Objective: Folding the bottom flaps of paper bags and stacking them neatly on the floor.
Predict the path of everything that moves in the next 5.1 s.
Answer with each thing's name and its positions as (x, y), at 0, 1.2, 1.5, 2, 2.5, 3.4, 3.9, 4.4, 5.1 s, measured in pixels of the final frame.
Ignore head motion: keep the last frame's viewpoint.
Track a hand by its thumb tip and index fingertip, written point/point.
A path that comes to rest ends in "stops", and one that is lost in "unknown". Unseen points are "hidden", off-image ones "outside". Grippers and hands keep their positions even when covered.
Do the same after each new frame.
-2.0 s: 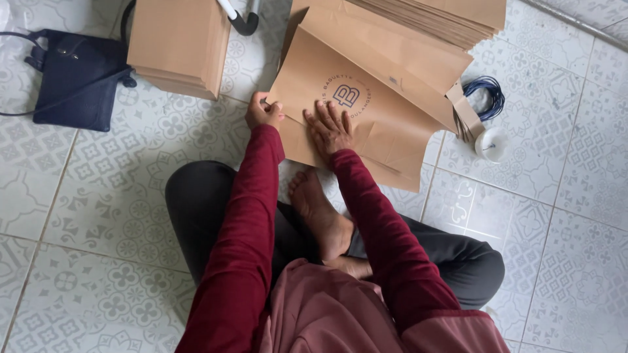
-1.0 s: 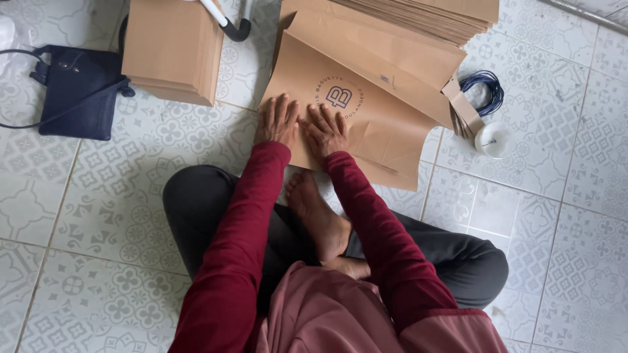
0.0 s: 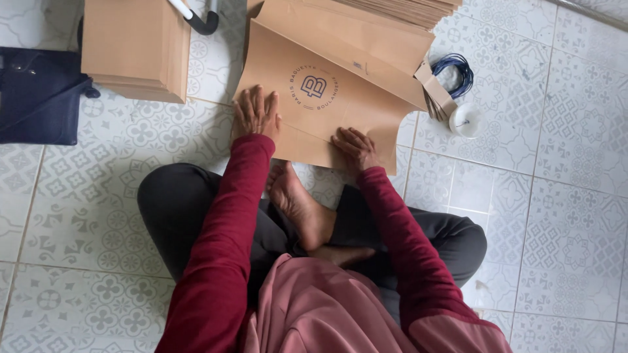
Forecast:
brown paper bag with logo: (322, 100) (321, 98) (317, 102) (314, 109) (316, 108) (320, 112) (309, 108) stops
left hand: (278, 117)/(274, 94) (270, 112)/(252, 89) (301, 124)/(290, 92) (314, 134)/(307, 107) (317, 131)/(300, 106) (318, 130)/(307, 104) (322, 138)/(308, 108) (314, 130)/(303, 104) (311, 136)/(302, 106)
right hand: (341, 148)/(333, 139) (333, 150)/(326, 129) (321, 146)/(327, 137) (301, 125)/(296, 100) (285, 100)/(286, 79) (276, 91)/(279, 67) (366, 104)/(378, 84) (284, 90)/(290, 64) (292, 93)/(289, 69)

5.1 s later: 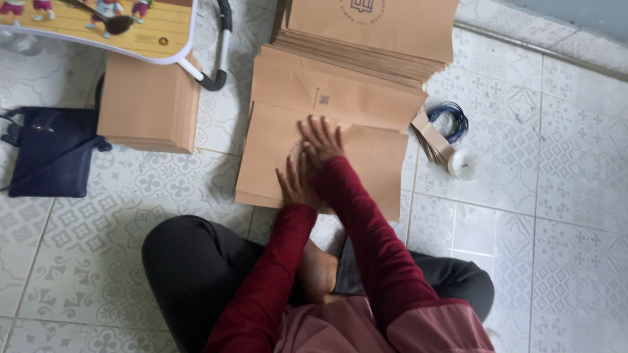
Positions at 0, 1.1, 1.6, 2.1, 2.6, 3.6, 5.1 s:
brown paper bag with logo: (324, 161) (324, 169) (325, 170) (329, 178) (339, 191) (396, 4) outside
brown paper bag with logo: (337, 95) (337, 95) (337, 95) (337, 95) (337, 95) (337, 95) (333, 149)
left hand: (322, 184)/(314, 158) (285, 181)/(267, 160) (254, 183)/(238, 172) (257, 191)/(244, 178) (257, 221)/(247, 201) (301, 40)/(286, 11) (262, 168)/(243, 146)
right hand: (304, 144)/(300, 122) (374, 216)/(389, 200) (382, 217)/(404, 205) (393, 216)/(408, 204) (409, 222)/(422, 210) (473, 78)/(492, 69) (401, 196)/(408, 186)

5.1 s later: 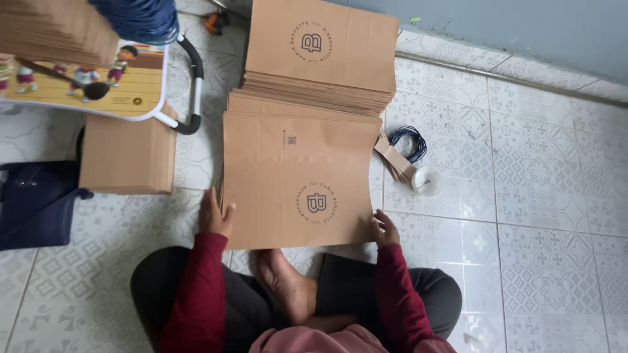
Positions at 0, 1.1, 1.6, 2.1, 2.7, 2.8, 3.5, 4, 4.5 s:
brown paper bag with logo: (300, 180) (295, 182) (294, 181) (292, 182) (320, 262) (328, 281) (344, 296) (354, 278) (347, 286)
left hand: (233, 205)/(212, 186) (237, 206)/(227, 190) (223, 207)/(216, 189) (218, 205)/(208, 187) (193, 223)/(187, 215) (182, 230)/(185, 225) (209, 227)/(187, 207) (233, 233)/(228, 227) (217, 244)/(202, 231)
right hand: (371, 218)/(377, 208) (362, 238)/(377, 221) (359, 247)/(387, 219) (354, 258)/(370, 221) (475, 236)/(523, 221) (502, 237)/(550, 230) (499, 240)/(533, 220) (504, 235)/(531, 220) (499, 238)/(525, 210)

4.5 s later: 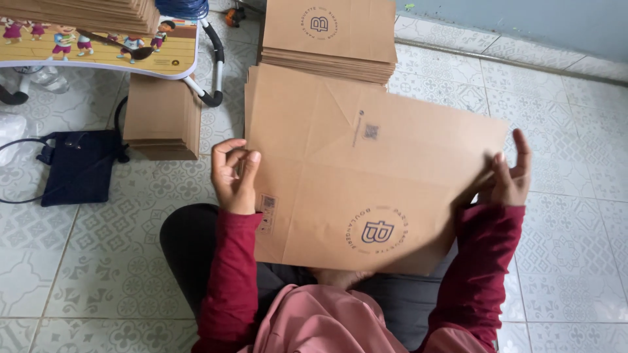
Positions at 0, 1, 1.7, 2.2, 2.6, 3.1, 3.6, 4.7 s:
brown paper bag with logo: (368, 175) (358, 156) (345, 168) (342, 166) (323, 207) (322, 211) (327, 211) (302, 170)
left hand: (256, 154)/(243, 146) (249, 134)/(234, 122) (288, 159)/(287, 141) (308, 166)/(314, 152) (300, 162)/(306, 145) (310, 162)/(311, 131) (312, 142)/(303, 155) (294, 141)/(293, 143)
right hand: (498, 154)/(519, 131) (465, 178)/(490, 156) (438, 193)/(448, 167) (331, 204)/(346, 135) (331, 196)/(332, 167) (330, 180)/(335, 174) (345, 179)/(352, 171) (397, 207)/(402, 162)

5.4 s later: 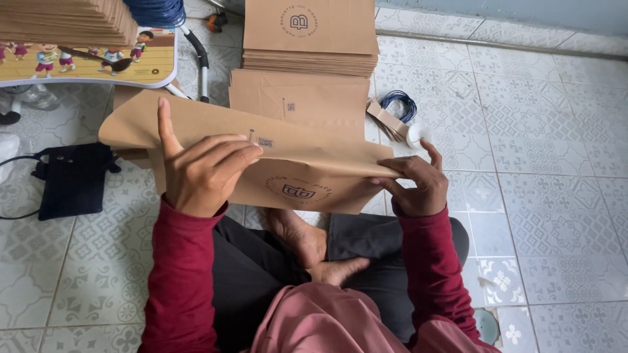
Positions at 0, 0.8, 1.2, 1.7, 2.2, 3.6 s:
brown paper bag with logo: (265, 159) (280, 184) (282, 193) (313, 197) (347, 199) (317, 195)
left hand: (261, 147)/(262, 149) (331, 170)/(329, 164) (327, 174)/(329, 170) (295, 160)/(295, 161) (265, 153)/(261, 152) (238, 137)/(237, 130)
right hand: (370, 180)/(380, 161) (383, 174)/(389, 167) (386, 175)/(394, 169) (428, 154)/(436, 156) (476, 148)/(485, 154) (347, 159)/(342, 153)

